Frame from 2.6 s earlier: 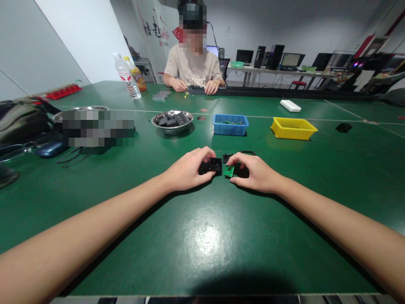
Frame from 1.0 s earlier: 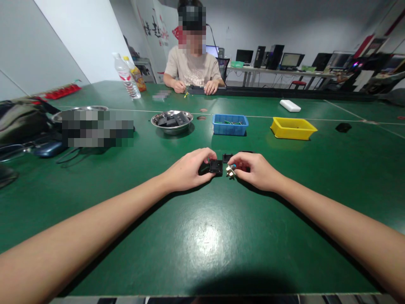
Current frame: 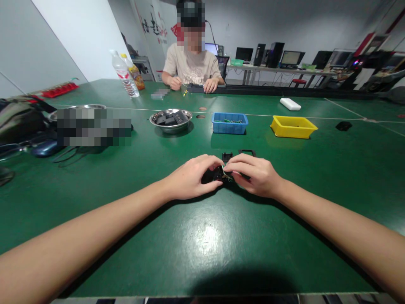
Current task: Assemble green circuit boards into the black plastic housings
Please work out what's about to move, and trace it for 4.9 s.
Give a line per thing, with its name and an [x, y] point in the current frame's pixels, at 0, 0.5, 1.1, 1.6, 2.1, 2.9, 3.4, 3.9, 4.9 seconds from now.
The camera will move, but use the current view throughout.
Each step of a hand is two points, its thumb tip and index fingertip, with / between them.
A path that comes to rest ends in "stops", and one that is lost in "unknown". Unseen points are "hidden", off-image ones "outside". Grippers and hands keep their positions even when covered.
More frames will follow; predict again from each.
black plastic housing: [218, 173] [216, 174] [217, 175] [219, 174] [219, 173] [215, 164] stops
green circuit board: [225, 170] [223, 172] [223, 173] [222, 175] [219, 173] [215, 163] stops
left hand: [222, 184]/[223, 171] [221, 183]/[223, 170] [220, 183]/[224, 171] [221, 182]/[224, 170] [219, 181]/[223, 169] [217, 168]/[216, 165] [215, 167]/[214, 163] [214, 167]/[211, 161] [214, 171]/[215, 160]
right hand: [234, 173]/[223, 174] [231, 177]/[222, 178] [228, 180]/[223, 180] [229, 179]/[225, 180] [229, 182]/[222, 179] [233, 170]/[225, 163] [241, 164]/[232, 152] [242, 163]/[235, 153] [244, 162]/[238, 153]

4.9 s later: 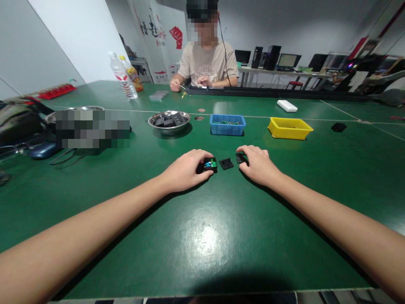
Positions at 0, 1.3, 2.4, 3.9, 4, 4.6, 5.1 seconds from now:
black plastic housing: [210, 165] [220, 172] [223, 179] stops
green circuit board: [210, 165] [223, 174] [223, 178] stops
black rectangular plastic frame: [243, 158] [206, 175] [216, 179] stops
left hand: [213, 172]/[214, 161] [221, 183]/[220, 165] [220, 188]/[221, 172] [221, 187]/[219, 174] [221, 187]/[219, 174] [221, 187]/[218, 176] [220, 187]/[217, 178]
right hand: [242, 163]/[236, 154] [226, 181]/[224, 166] [228, 178]/[227, 171] [228, 176]/[227, 168] [228, 179]/[226, 167] [229, 190]/[222, 170] [228, 190]/[222, 171]

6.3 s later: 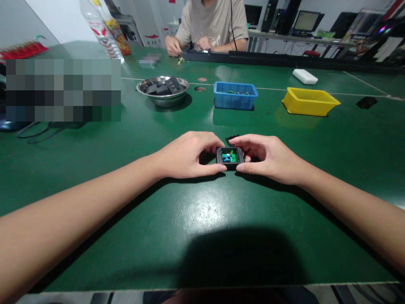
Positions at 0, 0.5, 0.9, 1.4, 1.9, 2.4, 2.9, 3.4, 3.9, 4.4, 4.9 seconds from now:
black plastic housing: [230, 158] [231, 155] [227, 158] [227, 158] [227, 157] [225, 157] [224, 157] [223, 156] [223, 156] [226, 157] [220, 153]
green circuit board: [229, 157] [230, 155] [227, 158] [227, 158] [227, 157] [225, 156] [223, 155] [221, 153] [225, 153] [222, 152] [220, 151]
black rectangular plastic frame: [230, 156] [231, 154] [228, 157] [228, 157] [227, 156] [225, 155] [224, 157] [223, 156] [223, 155] [221, 154] [219, 153]
black plastic cover: [232, 139] [232, 139] [232, 139] [233, 142] [237, 145] [244, 135] [237, 152] [236, 150] [233, 150] [238, 152] [234, 149]
left hand: [226, 169]/[224, 155] [225, 167]/[224, 149] [224, 167]/[223, 154] [222, 168]/[225, 153] [222, 167]/[221, 155] [219, 164]/[220, 152] [232, 165]/[236, 148] [233, 164]/[229, 148] [232, 161]/[234, 142] [228, 162]/[240, 147] [232, 163]/[229, 143]
right hand: [236, 171]/[227, 147] [240, 168]/[230, 146] [239, 160]/[233, 142] [241, 153]/[232, 143] [241, 153]/[246, 154] [243, 143]/[252, 135] [237, 164]/[244, 153] [243, 157]/[241, 153] [243, 159]/[237, 155] [248, 152]/[248, 146] [243, 156]/[244, 144]

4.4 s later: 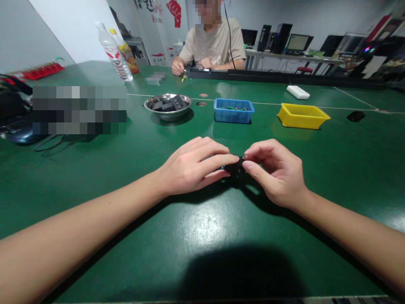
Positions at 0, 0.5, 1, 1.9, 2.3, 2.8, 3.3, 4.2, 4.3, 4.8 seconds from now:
black plastic cover: [236, 166] [232, 164] [235, 157] [233, 158] [243, 146] [232, 162] [228, 166] stops
left hand: [228, 175]/[239, 161] [232, 176]/[228, 157] [231, 173]/[232, 149] [230, 172]/[229, 152] [226, 178]/[225, 164] [227, 184]/[222, 166] stops
right hand: [245, 166]/[245, 160] [241, 169]/[242, 158] [244, 160]/[244, 155] [239, 168]/[235, 159] [247, 150]/[245, 147] [239, 168]/[235, 161] [235, 174]/[231, 167] [235, 174]/[228, 171] [235, 173]/[228, 170] [234, 173]/[228, 174]

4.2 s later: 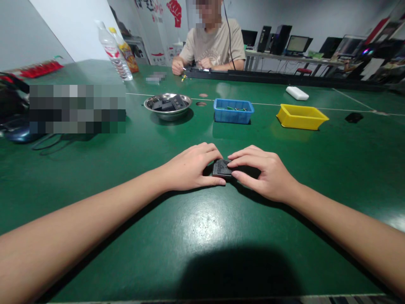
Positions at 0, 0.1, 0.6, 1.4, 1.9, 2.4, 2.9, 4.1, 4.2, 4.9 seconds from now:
black plastic housing: [224, 171] [224, 171] [224, 171] [226, 169] [232, 163] [231, 159] [230, 165] stops
black rectangular plastic frame: [224, 170] [224, 170] [224, 170] [226, 167] [232, 163] [231, 164] [230, 170] [229, 169] [229, 170] [230, 166]
black plastic cover: [225, 167] [225, 167] [225, 167] [228, 164] [234, 163] [232, 166] [230, 172] [231, 170] [230, 170] [231, 166]
left hand: [227, 184]/[221, 167] [227, 184]/[221, 166] [227, 182]/[220, 167] [229, 179]/[224, 164] [229, 176]/[230, 153] [229, 170]/[224, 162] [230, 178]/[226, 168] [229, 164]/[222, 168] [228, 162]/[222, 168] [235, 169]/[222, 178]
right hand: [234, 174]/[227, 170] [235, 173]/[227, 170] [233, 172]/[227, 174] [233, 167]/[231, 153] [231, 172]/[229, 156] [231, 175]/[227, 158] [230, 181]/[228, 165] [233, 169]/[228, 158] [232, 171]/[228, 157] [230, 176]/[225, 161]

